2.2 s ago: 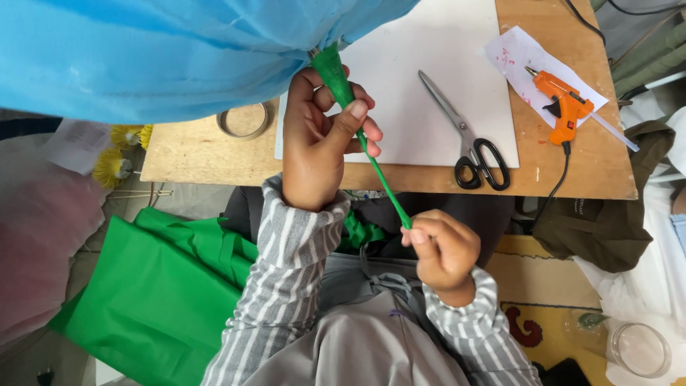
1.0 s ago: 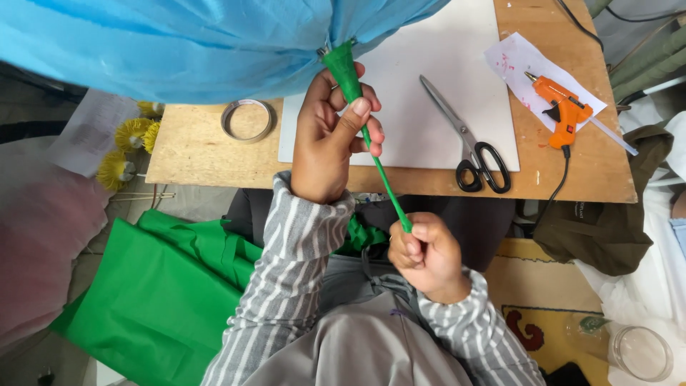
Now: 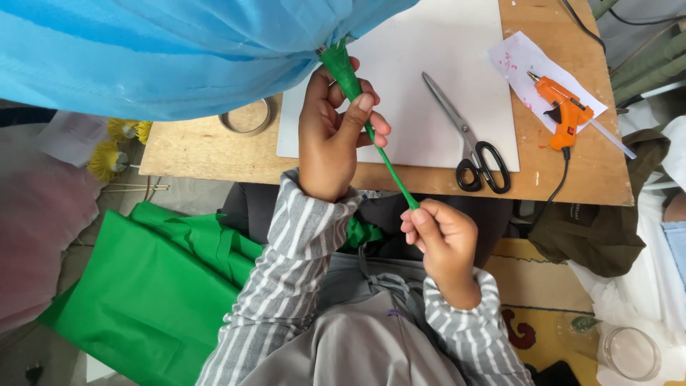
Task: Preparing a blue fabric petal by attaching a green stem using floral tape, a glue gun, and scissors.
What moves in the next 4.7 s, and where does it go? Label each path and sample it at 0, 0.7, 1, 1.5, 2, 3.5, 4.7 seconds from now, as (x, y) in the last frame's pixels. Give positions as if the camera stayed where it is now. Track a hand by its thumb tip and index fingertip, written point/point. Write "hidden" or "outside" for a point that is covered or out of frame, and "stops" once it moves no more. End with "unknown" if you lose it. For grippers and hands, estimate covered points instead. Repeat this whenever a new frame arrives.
blue fabric flower with green stem: (247, 38) (250, 37) (249, 27) (249, 40) (261, 37) (329, 30) (173, 105)
black-handled scissors: (469, 139) (469, 139) (469, 139) (469, 139) (469, 139) (473, 138) (436, 200)
left hand: (368, 93)/(355, 67) (364, 92)/(353, 66) (362, 90)/(353, 63) (365, 94)/(353, 70) (369, 95)/(362, 72) (371, 101)/(375, 73) (337, 104)/(315, 84)
right hand: (417, 211)/(406, 216) (418, 209)/(407, 220) (414, 209)/(415, 232) (401, 212)/(414, 219) (416, 219)/(423, 237) (494, 182)/(498, 151) (413, 276)/(402, 219)

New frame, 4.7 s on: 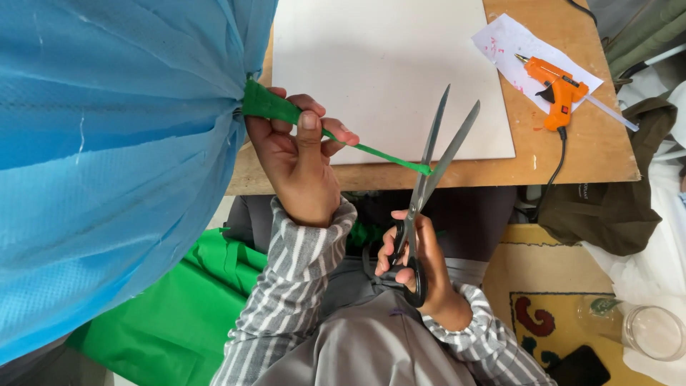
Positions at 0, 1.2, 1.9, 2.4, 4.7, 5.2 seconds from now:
blue fabric flower with green stem: (145, 134) (246, 25) outside outside (383, 60) (379, 69)
black-handled scissors: (419, 198) (451, 117) (466, 130) stops
left hand: (307, 114)/(285, 96) (332, 114)/(324, 85) (369, 32)/(383, 26) outside/(428, 26) (407, 176)/(438, 139) (262, 100)/(270, 96)
right hand: (405, 277)/(394, 219) (456, 150)/(464, 119) (478, 111)/(475, 98) (432, 50)/(427, 15) outside outside

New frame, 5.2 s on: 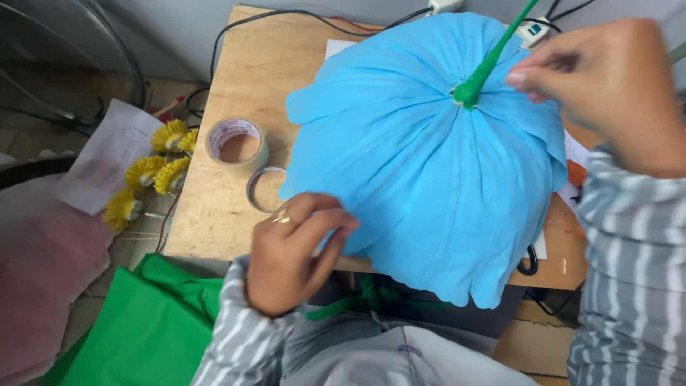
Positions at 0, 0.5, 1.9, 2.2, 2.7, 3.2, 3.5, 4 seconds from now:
long green fabric strip: (370, 295) (370, 295) (370, 295) (376, 295) (386, 283) (367, 294) (400, 325) (395, 327)
left hand: (341, 224)/(350, 220) (277, 263)/(279, 259) (392, 374)/(386, 372) (336, 311)/(332, 304) (335, 270)/(330, 263) (357, 313)/(362, 309) (421, 349)/(429, 310) (377, 326)/(385, 327)
right hand: (512, 72)/(523, 70) (655, 325)/(675, 329) (500, 337)/(499, 329) (399, 314)/(396, 296) (426, 285)/(435, 276) (479, 345)/(479, 336) (415, 353)/(421, 337) (423, 375)/(424, 377)

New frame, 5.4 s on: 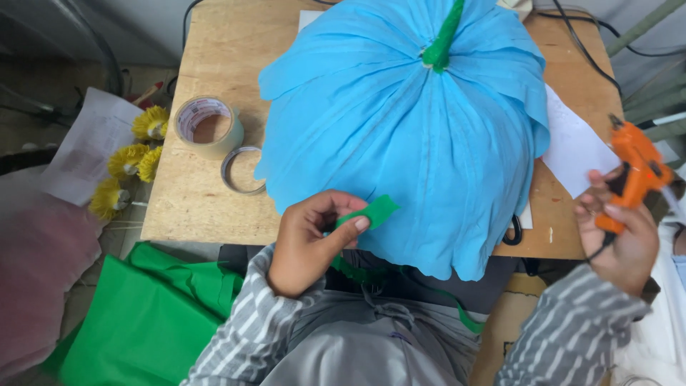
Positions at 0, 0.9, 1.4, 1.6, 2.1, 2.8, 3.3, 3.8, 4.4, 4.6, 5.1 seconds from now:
black-handled scissors: (513, 228) (513, 228) (513, 228) (513, 228) (513, 228) (541, 238) (513, 258) (477, 283) (455, 316) (464, 334) (425, 317)
orange glue gun: (640, 169) (543, 282) (663, 203) outside (578, 179) (580, 191) stops
long green fabric strip: (359, 231) (367, 227) (346, 246) (352, 284) (374, 301) (412, 299) (416, 311) (495, 356) (449, 363) (412, 303) (378, 275)
left hand: (367, 219)/(367, 209) (390, 218)/(390, 202) (348, 240)/(350, 230) (340, 282)/(342, 277) (368, 299)/(365, 293) (405, 297)/(424, 243) (411, 305)/(421, 296) (493, 347)/(502, 348) (456, 368)/(462, 365) (416, 298)/(421, 294) (388, 276)/(366, 262)
right hand: (609, 208)/(613, 177) (537, 308)/(501, 282) (675, 244)/(606, 208) outside/(661, 188) (591, 186)/(605, 209) (573, 262)/(565, 243) (635, 370)/(638, 360) (465, 350)/(469, 349) (430, 382)/(427, 337) outside/(438, 333) outside/(424, 341)

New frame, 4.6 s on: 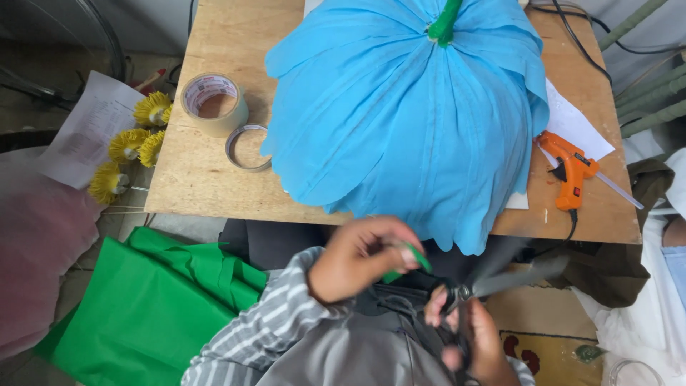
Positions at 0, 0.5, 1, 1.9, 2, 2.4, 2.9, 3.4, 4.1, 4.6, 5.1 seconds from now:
black-handled scissors: (461, 295) (421, 286) (419, 284) (417, 299) (419, 301) (421, 303) (423, 305) (430, 310) (564, 267) (549, 208) (532, 205)
long green fabric strip: (413, 257) (380, 235) (385, 247) (391, 265) (384, 269) (390, 276) (398, 281) (401, 288) (345, 262) stops
small green fabric snippet: hidden hidden hidden hidden hidden hidden hidden hidden (305, 254) (259, 224) (263, 195)
left hand: (415, 258)/(420, 256) (388, 240)/(367, 227) (391, 255)/(364, 227) (381, 278)/(420, 251) (381, 254)/(419, 255) (407, 264)/(424, 269) (403, 263)/(418, 272) (418, 270)/(421, 274) (298, 251)/(301, 250) (247, 224)/(250, 222) (252, 195)/(254, 194)
right hand: (453, 349)/(434, 303) (430, 360)/(421, 316) (423, 346)/(425, 319) (439, 357)/(427, 343) (431, 346)/(427, 346) (448, 360)/(427, 348) (466, 374)/(425, 350) (475, 373)/(428, 348) (540, 298)/(562, 291) (539, 236)/(559, 224) (580, 207)/(585, 220)

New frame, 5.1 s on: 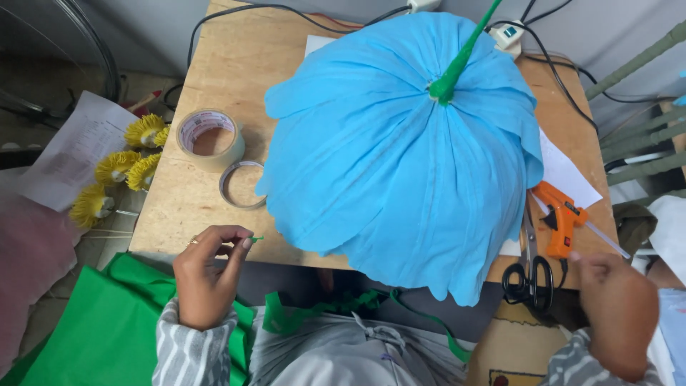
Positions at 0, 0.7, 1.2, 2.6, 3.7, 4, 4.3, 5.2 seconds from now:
orange glue gun: (562, 212) (614, 211) (577, 153) (506, 124) (537, 123) (553, 117) (557, 123) (601, 135)
small green fabric snippet: (255, 239) (252, 214) (254, 221) (255, 179) (433, 82) (433, 84) (442, 93) (438, 96)
left hand: (244, 239)/(247, 237) (244, 214)/(244, 213) (245, 221)/(246, 218) (247, 178)/(248, 179) (420, 89)/(415, 72) (421, 86)/(425, 81) (428, 91)/(435, 71) (425, 97)/(443, 34)
right hand: (571, 255)/(576, 266) (592, 246)/(592, 223) (584, 189)/(571, 154) (518, 150)/(510, 161) (544, 144)/(519, 152) (561, 138)/(530, 151) (577, 140)/(529, 143) (624, 157)/(570, 146)

